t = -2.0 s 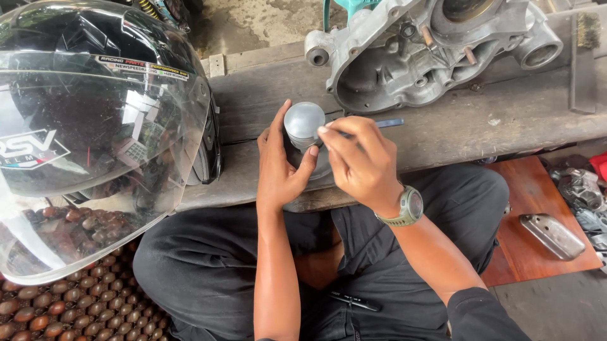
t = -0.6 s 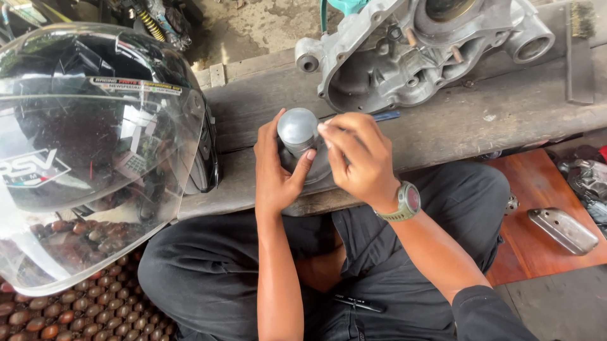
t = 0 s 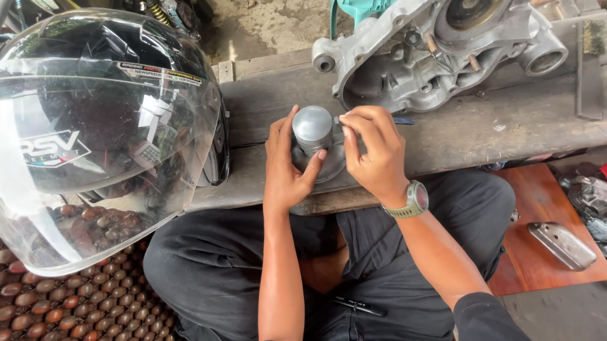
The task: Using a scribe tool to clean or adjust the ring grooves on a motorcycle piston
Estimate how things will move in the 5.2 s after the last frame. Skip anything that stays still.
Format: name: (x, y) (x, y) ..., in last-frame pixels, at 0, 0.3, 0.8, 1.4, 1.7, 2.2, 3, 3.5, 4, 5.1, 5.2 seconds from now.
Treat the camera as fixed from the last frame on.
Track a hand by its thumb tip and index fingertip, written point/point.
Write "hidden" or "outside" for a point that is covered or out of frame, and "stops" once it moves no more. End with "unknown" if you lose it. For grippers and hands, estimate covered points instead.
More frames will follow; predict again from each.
thin blue-handled scribe tool: (393, 120) (389, 123) (393, 121) (385, 122) (385, 120) (392, 116) (395, 117) (379, 120) (388, 121) (389, 124) (395, 123)
right hand: (348, 121)/(338, 119) (343, 126)/(335, 122) (346, 127)/(336, 123) (341, 128)/(331, 125) (340, 130)/(327, 126) (350, 122)/(337, 117) (350, 126)/(339, 122) (340, 138)/(325, 137) (342, 128)/(333, 125) (343, 126)/(335, 122) (351, 122)/(337, 118)

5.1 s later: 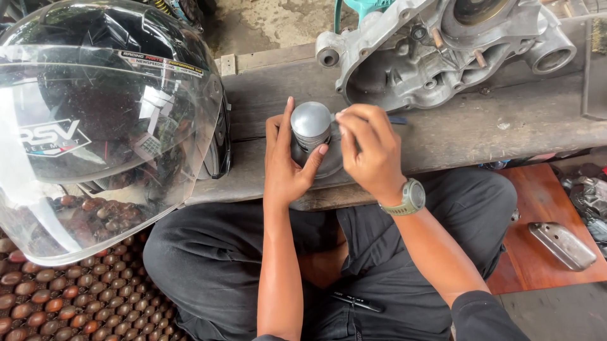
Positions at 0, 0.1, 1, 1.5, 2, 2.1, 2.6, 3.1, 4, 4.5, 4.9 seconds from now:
right hand: (344, 121)/(336, 116) (352, 117)/(338, 112) (337, 134)/(324, 131) (348, 118)/(337, 113) (350, 121)/(339, 115) (342, 132)/(328, 129) (351, 116)/(338, 112) (347, 121)/(336, 114) (343, 120)/(335, 116) (353, 116)/(342, 109) (352, 118)/(343, 112)

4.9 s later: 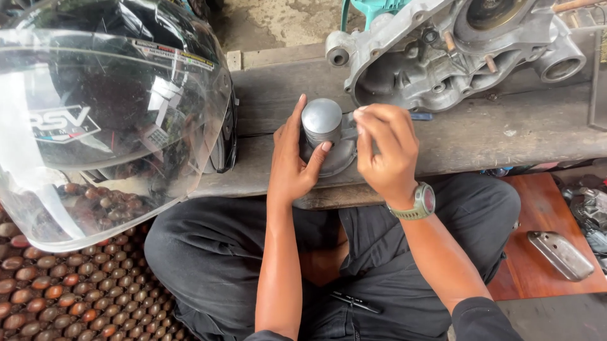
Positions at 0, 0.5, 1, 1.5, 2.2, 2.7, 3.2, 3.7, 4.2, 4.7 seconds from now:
thin blue-handled scribe tool: (411, 116) (391, 117) (408, 108) (401, 114) (405, 112) (387, 115) (407, 106) (395, 115) (393, 111) (408, 113)
right hand: (361, 118)/(352, 111) (345, 127)/(331, 125) (359, 111)/(348, 104) (352, 126)/(339, 120) (354, 119)/(345, 121) (338, 127)/(327, 129) (356, 108)/(349, 109) (344, 124)/(333, 125) (343, 118)/(334, 118) (361, 111)/(351, 104)

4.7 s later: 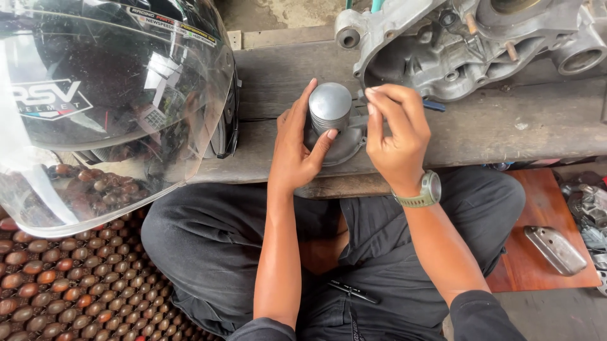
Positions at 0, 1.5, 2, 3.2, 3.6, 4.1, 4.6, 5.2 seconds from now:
thin blue-handled scribe tool: (425, 103) (406, 88) (406, 97) (414, 99) (410, 100) (419, 109) outside outside
left hand: (337, 131)/(313, 83) (328, 128)/(308, 77) (332, 129)/(310, 77) (331, 137)/(310, 87) (330, 137)/(308, 86) (333, 133)/(308, 80) (337, 128)/(317, 78) (342, 125)/(323, 76)
right hand: (374, 99)/(364, 91) (364, 88)/(351, 85) (359, 103)/(349, 96) (361, 97)/(347, 93) (358, 96)/(344, 92) (368, 106)/(357, 94) outside outside

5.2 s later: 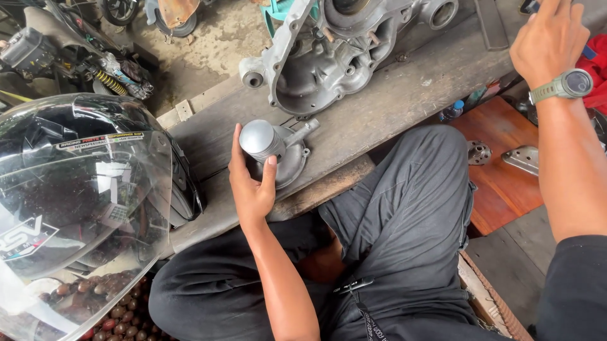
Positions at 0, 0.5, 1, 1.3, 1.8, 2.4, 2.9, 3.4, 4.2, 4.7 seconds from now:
thin blue-handled scribe tool: (534, 7) (420, 104) (350, 126) (287, 120) (287, 135) (303, 133) (302, 114) (294, 117) (300, 120) (304, 116)
right hand: (536, 18)/outside (427, 102)/(423, 92) (333, 135)/(325, 123) (290, 121)/(281, 113) (267, 145)/(261, 140) (266, 154)/(261, 148) (277, 135)/(269, 131) (275, 145)/(267, 144) (278, 147)/(269, 147) (281, 140)/(272, 139)

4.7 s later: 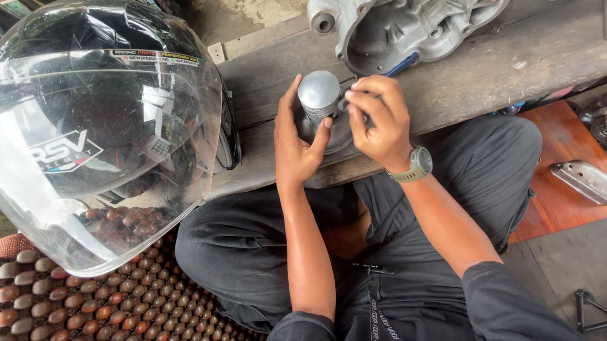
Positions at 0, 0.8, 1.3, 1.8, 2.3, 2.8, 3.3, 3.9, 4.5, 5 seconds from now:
thin blue-handled scribe tool: (387, 75) (386, 77) (383, 82) (380, 79) (379, 79) (382, 75) (389, 69) (380, 76) (378, 75) (376, 81)
right hand: (350, 98)/(343, 94) (349, 100)/(340, 96) (343, 112)/(332, 115) (345, 111)/(335, 111) (348, 109)/(335, 110) (348, 106)/(337, 104) (354, 92)/(346, 87) (346, 107)/(340, 106) (348, 103)/(341, 97) (345, 109)/(339, 108)

